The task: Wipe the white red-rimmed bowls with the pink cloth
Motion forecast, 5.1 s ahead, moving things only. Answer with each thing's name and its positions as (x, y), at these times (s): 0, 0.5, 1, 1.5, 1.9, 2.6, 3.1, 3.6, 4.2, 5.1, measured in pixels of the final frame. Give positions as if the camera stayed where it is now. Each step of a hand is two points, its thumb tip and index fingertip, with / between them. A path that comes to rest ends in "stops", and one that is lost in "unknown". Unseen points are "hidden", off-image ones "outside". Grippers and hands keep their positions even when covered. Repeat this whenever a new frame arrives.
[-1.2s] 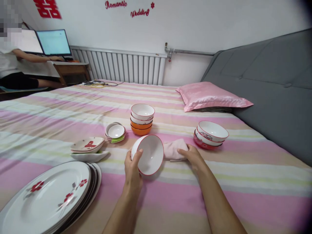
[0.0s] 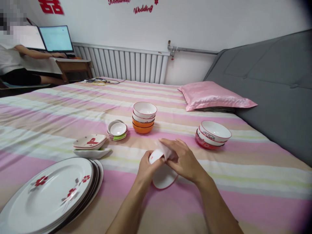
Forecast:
white red-rimmed bowl: (163, 170) (166, 171) (161, 161) (156, 156) (150, 154) (149, 151) (157, 154) (161, 161) (161, 164) (158, 149)
pink cloth: (166, 150) (171, 152) (174, 147) (167, 159) (163, 160) (157, 162) (171, 149) (176, 146) (173, 152) (167, 156)
left hand: (164, 158)/(159, 154) (166, 163)/(162, 156) (159, 159)/(155, 148) (153, 157)/(148, 146) (146, 153)/(142, 144) (146, 158)/(137, 145) (156, 161)/(149, 143) (158, 161)/(156, 148) (163, 166)/(160, 151) (171, 165)/(149, 139)
right hand: (168, 159)/(159, 142) (170, 155)/(160, 149) (167, 145)/(166, 140) (162, 144)/(162, 144) (159, 147)/(161, 143) (150, 156)/(149, 150) (162, 149)/(164, 143) (168, 150)/(170, 146) (174, 155)/(165, 147) (156, 150)/(153, 147)

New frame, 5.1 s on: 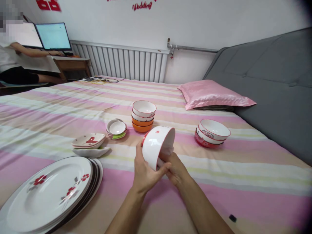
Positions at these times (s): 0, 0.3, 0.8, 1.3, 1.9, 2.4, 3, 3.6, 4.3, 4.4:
white red-rimmed bowl: (157, 147) (158, 148) (161, 149) (165, 156) (168, 174) (172, 154) (160, 151) (162, 152) (166, 166) (167, 168)
pink cloth: (166, 154) (168, 151) (170, 154) (177, 150) (172, 154) (190, 141) (172, 149) (172, 156) (179, 146) (177, 147)
left hand: (171, 164)/(148, 138) (164, 162)/(147, 139) (163, 163)/(155, 141) (163, 167)/(160, 146) (165, 171)/(164, 163) (157, 173)/(161, 143) (166, 165)/(150, 135) (164, 167)/(154, 137) (161, 173)/(164, 148) (161, 174)/(166, 150)
right hand: (155, 149)/(152, 146) (155, 151)/(154, 146) (162, 149)/(163, 143) (171, 150)/(171, 146) (175, 156)/(167, 156) (173, 144)/(173, 141) (158, 151)/(157, 145) (163, 150)/(165, 144) (172, 151)/(168, 144) (172, 152)/(167, 146)

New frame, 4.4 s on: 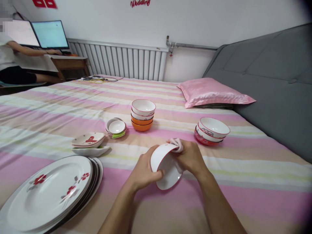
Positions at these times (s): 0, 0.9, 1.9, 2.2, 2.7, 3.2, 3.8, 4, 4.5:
white red-rimmed bowl: (166, 166) (169, 150) (160, 147) (163, 150) (169, 163) (170, 164) (156, 146) (158, 149) (165, 158)
pink cloth: (177, 145) (183, 148) (171, 143) (175, 140) (175, 139) (175, 140) (168, 145) (171, 143) (176, 138)
left hand: (161, 172)/(166, 149) (179, 182)/(161, 137) (165, 162)/(151, 139) (164, 164)/(156, 142) (167, 171)/(164, 153) (156, 154)/(165, 150) (161, 155)/(148, 138) (160, 158)/(151, 138) (161, 166)/(162, 145)
right hand: (171, 150)/(167, 144) (171, 143)/(174, 139) (163, 145)/(170, 135) (168, 143)/(174, 133) (174, 145)/(171, 136) (173, 145)/(170, 138) (161, 145)/(164, 139) (165, 144)/(168, 137) (173, 143)/(172, 135)

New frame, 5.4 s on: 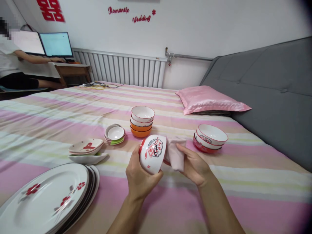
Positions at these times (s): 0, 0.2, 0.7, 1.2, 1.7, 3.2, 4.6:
white red-rimmed bowl: (153, 153) (152, 153) (159, 154) (163, 157) (163, 157) (163, 166) (177, 175)
pink cloth: (175, 153) (177, 153) (182, 156) (177, 155) (177, 160) (168, 152) (180, 150)
left hand: (155, 167)/(143, 144) (155, 167)/(141, 143) (158, 169)/(147, 144) (160, 170)/(154, 146) (165, 169)/(158, 146) (164, 158)/(161, 174) (165, 167)/(159, 189)
right hand: (175, 144)/(168, 140) (179, 142)/(169, 140) (177, 145)/(171, 142) (177, 140)/(167, 140) (171, 142)/(164, 143) (169, 150)/(161, 140) (180, 140)/(170, 142)

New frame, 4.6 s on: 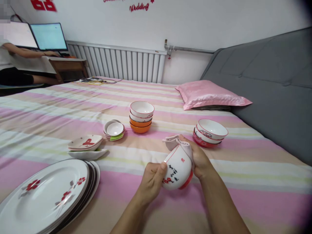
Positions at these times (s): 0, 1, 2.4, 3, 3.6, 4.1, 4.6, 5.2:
white red-rimmed bowl: (177, 169) (152, 150) (152, 154) (164, 164) (162, 166) (148, 155) (150, 151) (154, 154)
pink cloth: (179, 145) (170, 150) (163, 151) (171, 147) (179, 144) (167, 149) (163, 138) (155, 149)
left hand: (165, 162)/(158, 183) (130, 146)/(147, 138) (161, 163)/(158, 178) (176, 183)/(165, 189) (136, 147)/(158, 148) (129, 146)/(147, 137) (135, 148)/(148, 141) (157, 154)/(154, 174)
right hand: (180, 135)/(170, 137) (174, 158)/(172, 134) (163, 158)/(158, 142) (170, 140)/(163, 139) (178, 136)/(166, 136) (172, 153)/(166, 135) (148, 162)/(151, 143) (157, 160)/(149, 146)

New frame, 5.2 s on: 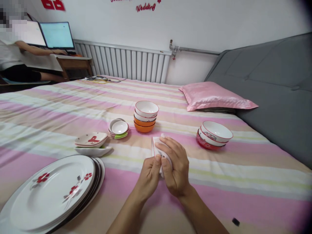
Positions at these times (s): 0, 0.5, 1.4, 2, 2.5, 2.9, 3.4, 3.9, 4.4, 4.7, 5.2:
white red-rimmed bowl: (160, 153) (174, 178) (160, 163) (153, 154) (154, 154) (159, 162) (170, 191) (181, 233) (181, 228) (183, 225) (186, 222)
pink cloth: (162, 148) (174, 156) (179, 149) (161, 138) (161, 149) (180, 175) (184, 215) outside outside outside outside
left hand: (163, 154)/(160, 172) (172, 163)/(166, 186) (143, 145)/(159, 139) (137, 147)/(149, 140) (155, 150)/(156, 168) (186, 175)/(172, 179) (189, 225)/(187, 215) outside outside outside outside
right hand: (163, 159)/(156, 145) (173, 146)/(163, 147) (182, 140)/(168, 136) (157, 160)/(153, 143) (162, 158)/(156, 144) (187, 163)/(171, 162) (190, 208)/(187, 215) outside/(190, 227) outside/(192, 223) outside/(197, 222) outside/(200, 220)

